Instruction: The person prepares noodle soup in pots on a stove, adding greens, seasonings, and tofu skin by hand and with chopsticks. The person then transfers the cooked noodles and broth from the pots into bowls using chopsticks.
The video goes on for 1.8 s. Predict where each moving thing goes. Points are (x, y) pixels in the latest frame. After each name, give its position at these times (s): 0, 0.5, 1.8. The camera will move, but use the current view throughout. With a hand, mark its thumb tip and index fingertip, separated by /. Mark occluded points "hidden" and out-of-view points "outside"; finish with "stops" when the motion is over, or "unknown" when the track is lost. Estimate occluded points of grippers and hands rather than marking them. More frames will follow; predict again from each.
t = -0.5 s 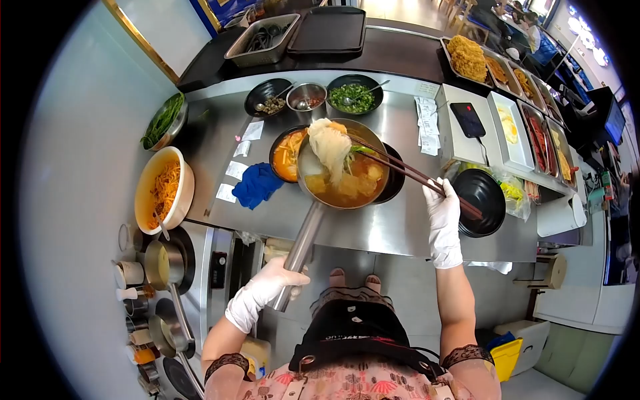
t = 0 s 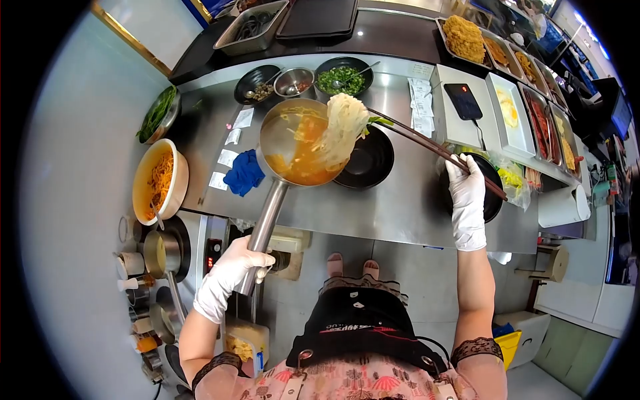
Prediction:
long-handled steel saucepan: (302, 143) (297, 135) (325, 123)
pair of long brown chopsticks: (435, 149) (448, 164) (418, 135)
bunch of white noodles with greens: (344, 125) (352, 151) (385, 151)
left hand: (274, 261)/(270, 251) (269, 249)/(265, 240) (281, 232)/(273, 222)
right hand: (469, 157)/(463, 156) (459, 153)/(454, 153) (403, 130)/(400, 129)

